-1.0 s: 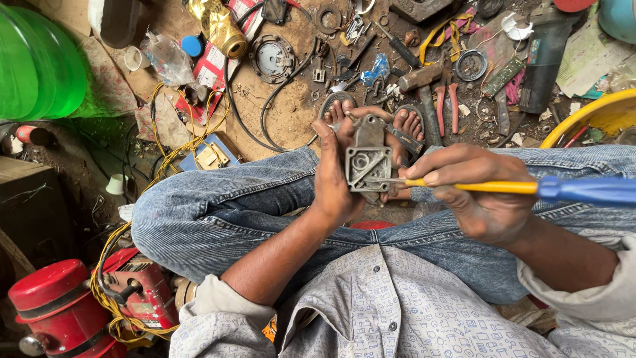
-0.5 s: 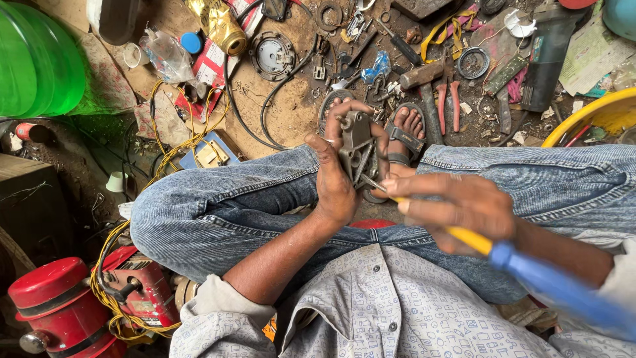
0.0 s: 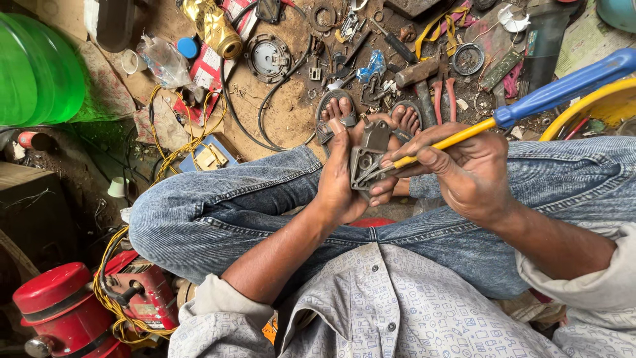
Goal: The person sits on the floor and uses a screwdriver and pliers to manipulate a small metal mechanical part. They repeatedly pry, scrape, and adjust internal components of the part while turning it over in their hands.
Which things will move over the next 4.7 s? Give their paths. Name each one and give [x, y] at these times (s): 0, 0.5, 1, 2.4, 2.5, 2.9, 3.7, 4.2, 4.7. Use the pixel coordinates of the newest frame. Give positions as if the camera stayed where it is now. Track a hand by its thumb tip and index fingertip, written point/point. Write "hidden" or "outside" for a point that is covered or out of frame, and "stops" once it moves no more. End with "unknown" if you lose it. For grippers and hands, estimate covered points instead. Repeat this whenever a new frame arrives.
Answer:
blue and yellow screwdriver: [494, 122] [492, 119] [484, 110] [495, 112] [489, 106] [500, 152] [501, 130] [480, 123] [517, 148]
left hand: [326, 125]/[384, 119] [332, 127]/[382, 123] [324, 111]/[376, 111] [343, 119]/[397, 124] [345, 119]/[398, 125] [338, 120]/[393, 122] [331, 125]/[384, 122] [314, 136]/[375, 124] [303, 127]/[381, 124]
right hand: [424, 153]/[413, 148] [427, 150]/[416, 147] [421, 141]/[410, 138] [425, 148]/[416, 146] [423, 144]/[415, 143] [419, 168]/[418, 165] [424, 158]/[416, 154] [431, 156]/[416, 154] [453, 171]/[445, 164]

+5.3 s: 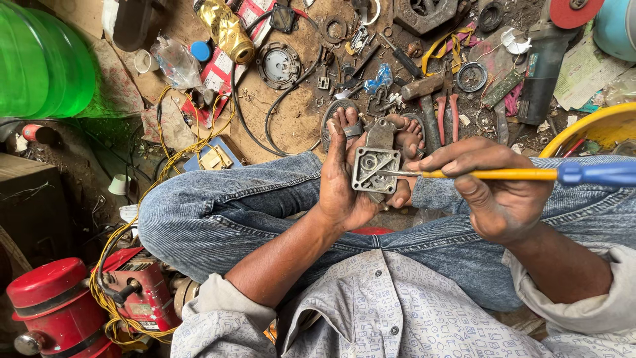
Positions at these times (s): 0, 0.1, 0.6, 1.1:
gray metal mechanical part: [377, 162] [379, 162] [349, 143] [337, 123]
blue and yellow screwdriver: [532, 174] [534, 188] [536, 109] [406, 67]
left hand: [324, 120]/[401, 121] [322, 120]/[403, 120] [299, 114]/[354, 102] [316, 100]/[343, 101]
right hand: [460, 179]/[453, 169] [456, 186]/[450, 174] [463, 121]/[457, 122] [402, 117]/[408, 90]

